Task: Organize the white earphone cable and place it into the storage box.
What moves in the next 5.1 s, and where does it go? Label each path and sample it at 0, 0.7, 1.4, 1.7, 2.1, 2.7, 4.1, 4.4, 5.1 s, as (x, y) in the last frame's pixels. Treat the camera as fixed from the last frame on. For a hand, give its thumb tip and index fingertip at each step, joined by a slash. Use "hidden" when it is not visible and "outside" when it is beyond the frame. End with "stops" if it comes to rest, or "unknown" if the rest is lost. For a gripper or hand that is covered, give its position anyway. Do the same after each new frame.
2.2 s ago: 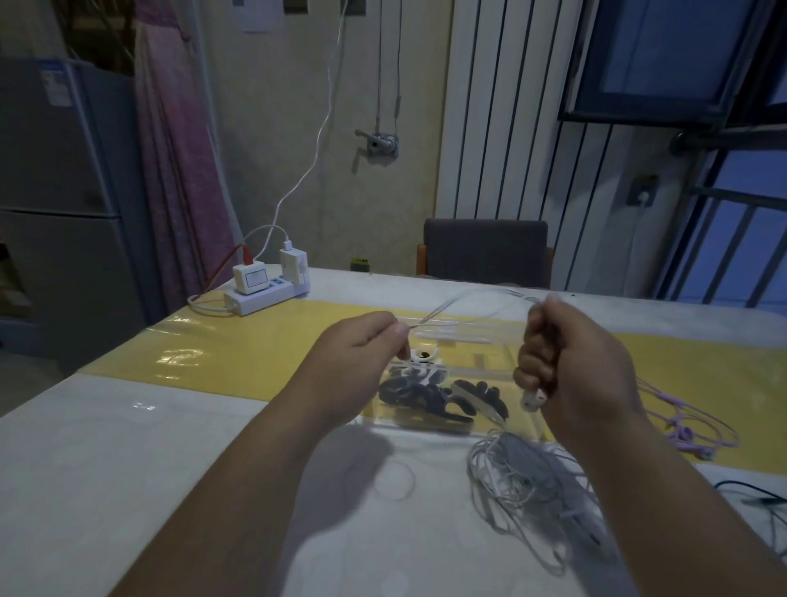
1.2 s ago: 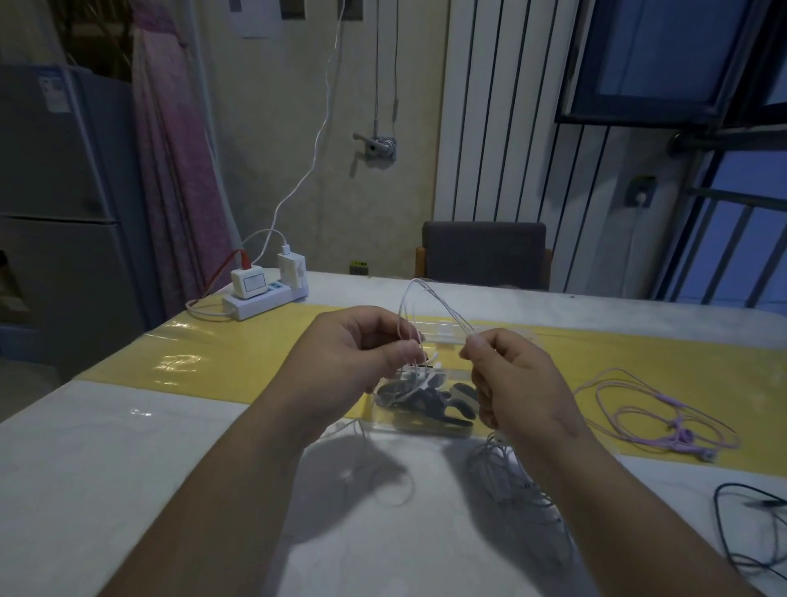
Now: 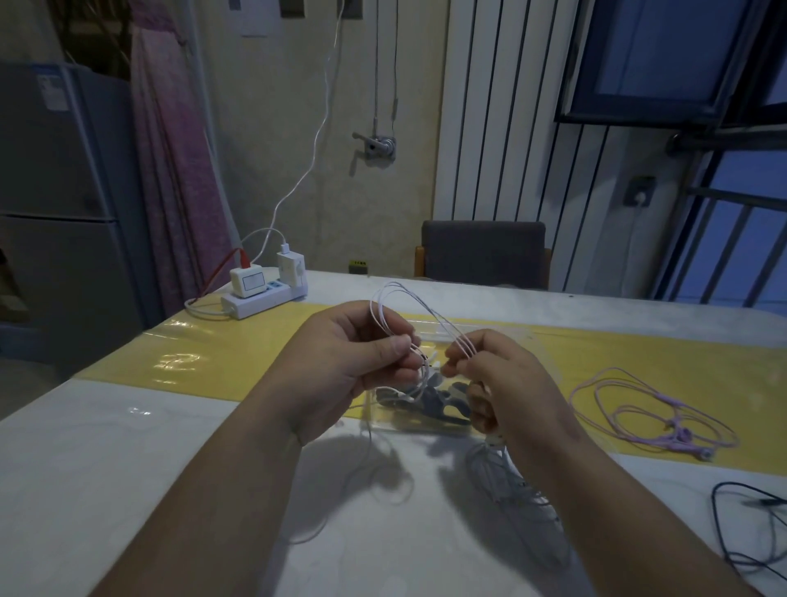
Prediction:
white earphone cable: (424, 332) (402, 363) (444, 344) (454, 338) (452, 340) (438, 333) (455, 344) (439, 342) (391, 325)
left hand: (408, 351)/(411, 341) (337, 294)/(335, 282) (372, 329)/(364, 306) (396, 318)/(398, 325) (403, 326)/(403, 345) (332, 309)/(328, 290) (403, 370)/(395, 381) (331, 321)/(335, 332) (283, 266)/(310, 251)
right hand: (451, 367)/(448, 363) (419, 400)/(431, 425) (460, 347)/(470, 378) (454, 346)/(464, 379) (454, 349)/(461, 378) (463, 344)/(465, 375) (461, 352)/(469, 375) (485, 368)/(479, 380) (453, 349)/(472, 394)

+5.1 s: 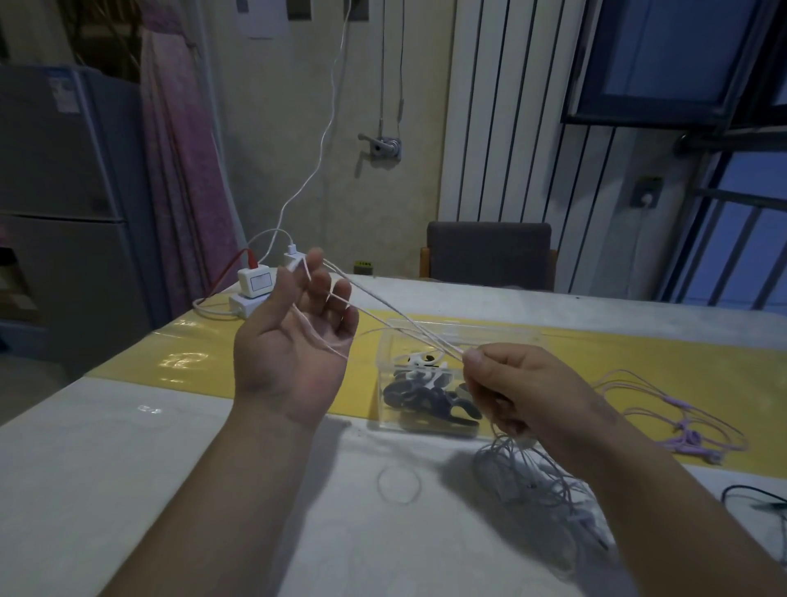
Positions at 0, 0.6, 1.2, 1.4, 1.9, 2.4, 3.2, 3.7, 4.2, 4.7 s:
white earphone cable: (400, 326) (418, 344) (410, 350) (418, 356) (428, 350) (433, 364) (429, 369) (422, 364) stops
left hand: (293, 267)/(319, 253) (322, 281)/(332, 307) (369, 290)/(382, 331) (387, 300)/(404, 339) (391, 299)/(405, 337) (364, 293)/(394, 303) (387, 295)/(413, 314) (375, 293)/(398, 308) (381, 293)/(390, 308) (361, 289)/(382, 299)
right hand: (461, 350)/(480, 395) (482, 330)/(512, 380) (435, 385)/(457, 393) (433, 387)/(446, 392) (427, 391)/(422, 375) (445, 412)/(462, 462) (440, 397)/(459, 403) (441, 377)/(414, 392) (422, 412)/(418, 389) (433, 406)/(422, 410)

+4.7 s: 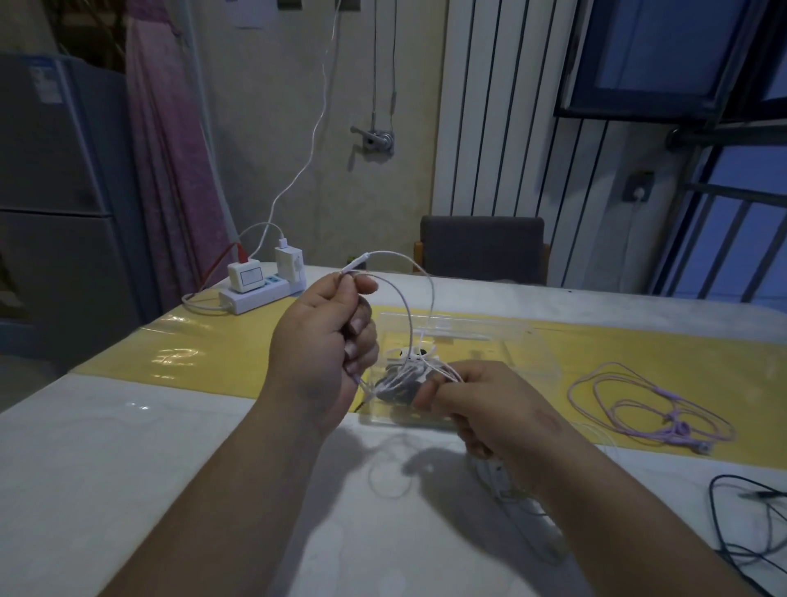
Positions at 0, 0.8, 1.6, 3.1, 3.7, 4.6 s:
white earphone cable: (412, 361) (425, 372) (413, 399) (411, 359) (414, 340) (436, 341)
left hand: (351, 281)/(372, 291) (361, 332)/(396, 329) (357, 333)/(362, 347) (320, 307)/(321, 287) (346, 332)/(374, 322) (420, 340)/(416, 367)
right hand: (424, 400)/(413, 403) (468, 345)/(490, 384) (476, 369)/(467, 328) (438, 379)/(451, 394) (470, 319)/(489, 367) (441, 330)/(461, 385)

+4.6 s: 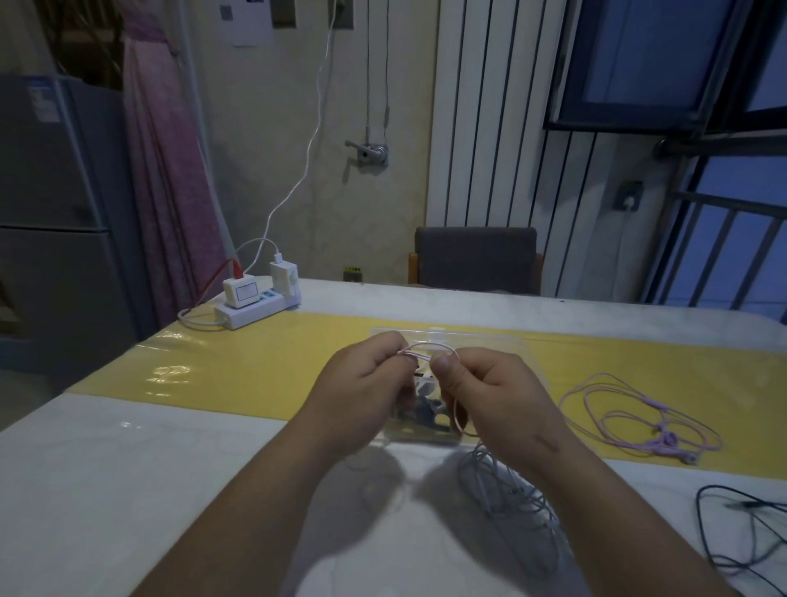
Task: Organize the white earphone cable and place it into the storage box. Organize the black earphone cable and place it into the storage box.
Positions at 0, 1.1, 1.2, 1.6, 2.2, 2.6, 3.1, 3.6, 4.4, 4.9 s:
white earphone cable: (425, 359) (406, 371) (405, 371) (412, 372) (402, 447) (440, 484) (443, 494) (443, 500) (489, 538) (489, 538)
left hand: (410, 359)/(406, 385) (373, 313)/(415, 322) (373, 314)/(415, 323) (373, 319)/(385, 345) (400, 380)/(390, 407) (439, 429)/(419, 457) (420, 438)/(422, 456) (418, 437)/(424, 459) (458, 386)/(475, 383) (668, 467)/(667, 451)
right hand: (430, 349)/(450, 402) (393, 398)/(407, 409) (398, 406)/(420, 417) (429, 394)/(420, 355) (413, 475)/(395, 465) (455, 490)/(456, 446) (487, 515)/(479, 504) (488, 481)/(470, 469) (529, 420)/(519, 424) (714, 473)/(710, 453)

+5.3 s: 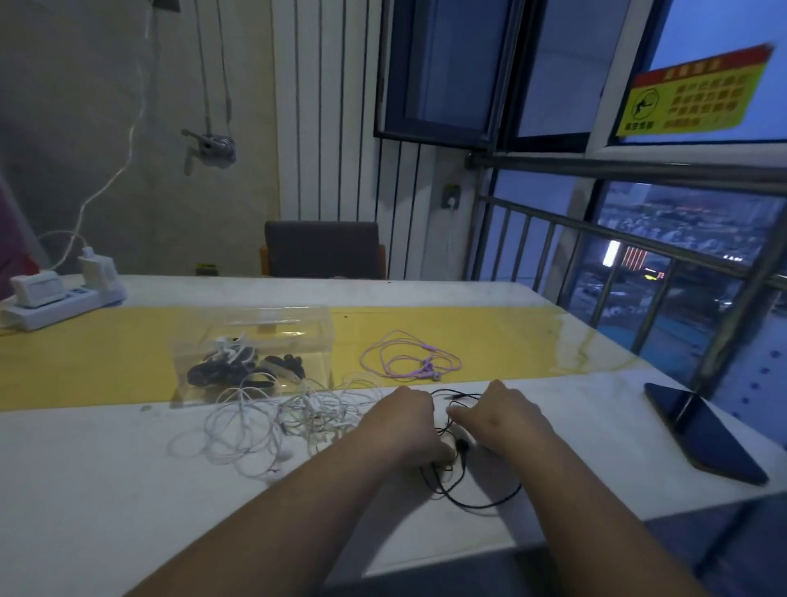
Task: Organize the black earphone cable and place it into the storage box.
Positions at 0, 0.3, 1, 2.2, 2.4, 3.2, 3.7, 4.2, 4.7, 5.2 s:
black earphone cable: (461, 453) (438, 443) (301, 260) (93, 413) (101, 412) (99, 409) (107, 414) (109, 429) (101, 411) (102, 410)
left hand: (447, 448)/(426, 423) (415, 425)/(423, 406) (324, 243)/(317, 233) (107, 366)/(118, 368) (115, 371)/(120, 364) (93, 331)/(114, 345) (98, 382)/(132, 380) (135, 386)/(138, 393) (84, 327)/(94, 311) (94, 325)/(74, 305)
right hand: (454, 410)/(488, 403) (460, 394)/(470, 406) (366, 226)/(354, 238) (146, 399)/(157, 388) (165, 378)/(159, 380) (194, 320)/(187, 327) (183, 319)/(175, 326) (168, 355)/(180, 353) (149, 387)/(136, 377) (142, 343)/(134, 352)

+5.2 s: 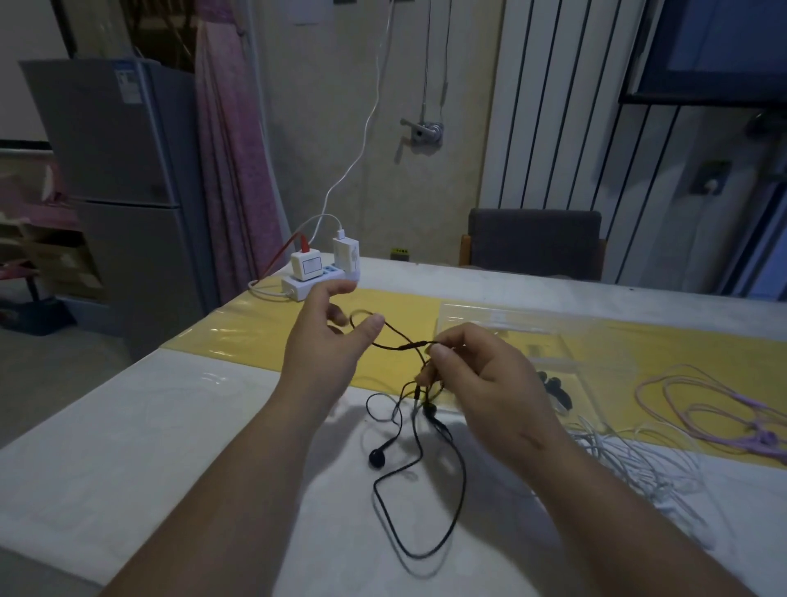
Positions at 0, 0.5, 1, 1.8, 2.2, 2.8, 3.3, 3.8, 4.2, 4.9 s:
black earphone cable: (412, 421) (434, 424) (439, 428) (441, 437) (437, 427) (446, 425) (440, 434) stops
left hand: (377, 313)/(362, 290) (338, 288)/(356, 308) (325, 286)/(328, 302) (411, 330)/(416, 342) (353, 298)/(369, 307) (342, 294)/(361, 300) (371, 305)/(384, 304) (386, 314)/(400, 310) (396, 320)/(405, 329) (411, 337)/(412, 349)
right hand: (432, 343)/(427, 353) (441, 377)/(436, 374) (440, 358)/(429, 357) (426, 368)/(426, 375) (436, 352)/(427, 356) (451, 335)/(439, 354) (426, 383)/(418, 325) (421, 351)/(424, 347) (439, 338)/(443, 345) (442, 350)/(436, 347)

